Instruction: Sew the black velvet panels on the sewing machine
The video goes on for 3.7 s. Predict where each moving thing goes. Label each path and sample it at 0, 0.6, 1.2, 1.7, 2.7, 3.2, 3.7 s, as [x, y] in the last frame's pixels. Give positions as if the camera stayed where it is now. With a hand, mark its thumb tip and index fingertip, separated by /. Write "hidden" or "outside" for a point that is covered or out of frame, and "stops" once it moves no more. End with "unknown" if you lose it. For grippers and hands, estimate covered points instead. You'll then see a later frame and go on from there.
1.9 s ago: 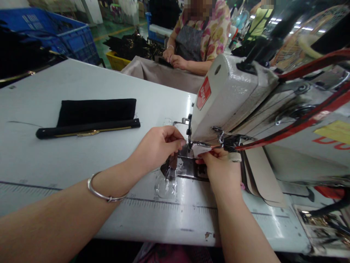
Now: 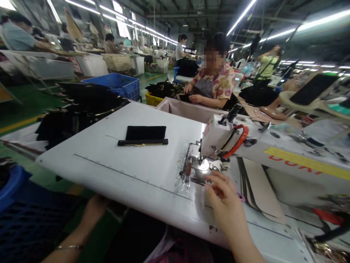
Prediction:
right hand: [208, 186]/[206, 180] [198, 187]/[193, 183] [225, 189]/[219, 185] [213, 172]/[209, 168] [214, 168]/[212, 170] [215, 170]/[211, 167] [215, 170]/[210, 166]

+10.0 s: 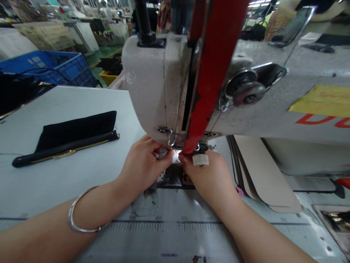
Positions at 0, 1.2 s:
right hand: [186, 159]/[186, 165] [180, 152]/[183, 157]

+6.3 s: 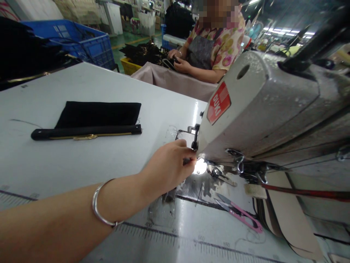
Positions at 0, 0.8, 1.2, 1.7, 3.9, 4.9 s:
black velvet panel with zipper: [97, 120] [97, 120] [97, 120] [97, 120] [75, 154] [60, 159]
beige rounded panel: [293, 218] [293, 218] [293, 218] [293, 218] [305, 198] [198, 243]
left hand: [192, 161]/[193, 167] [191, 160]/[192, 164] [190, 159]/[195, 161] [191, 161]/[196, 160] [103, 146]/[104, 150] [182, 194]/[192, 184]

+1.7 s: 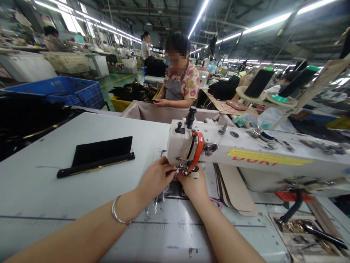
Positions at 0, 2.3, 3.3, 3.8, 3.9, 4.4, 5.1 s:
black velvet panel with zipper: [101, 156] [92, 182] [89, 184] [89, 184] [89, 184] [89, 184] [154, 229]
beige rounded panel: [237, 188] [240, 179] [182, 226] [175, 225] [174, 226] [176, 223] [184, 228]
left hand: [173, 172]/[177, 171] [110, 173]/[109, 177] [169, 196]/[176, 188] [169, 195]/[176, 180] [169, 194]/[176, 179] [142, 172]/[152, 164] [168, 177]/[169, 175]
right hand: [184, 175]/[183, 173] [228, 189]/[238, 180] [194, 249]/[190, 221] [191, 235]/[184, 212] [191, 234]/[184, 212] [191, 215]/[183, 210] [185, 191]/[177, 177]

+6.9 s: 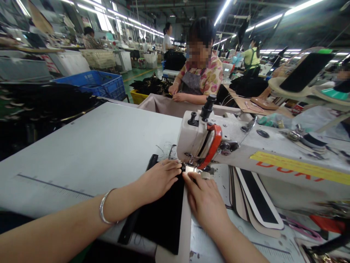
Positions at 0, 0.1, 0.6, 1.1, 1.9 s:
black velvet panel with zipper: [157, 208] [158, 204] [162, 187] [165, 171] [169, 151]
beige rounded panel: [185, 218] [186, 214] [184, 201] [185, 186] [185, 168]
left hand: [179, 178]/[183, 173] [178, 184]/[184, 179] [162, 234]/[177, 232] [170, 207]/[181, 207] [177, 178]/[182, 180]

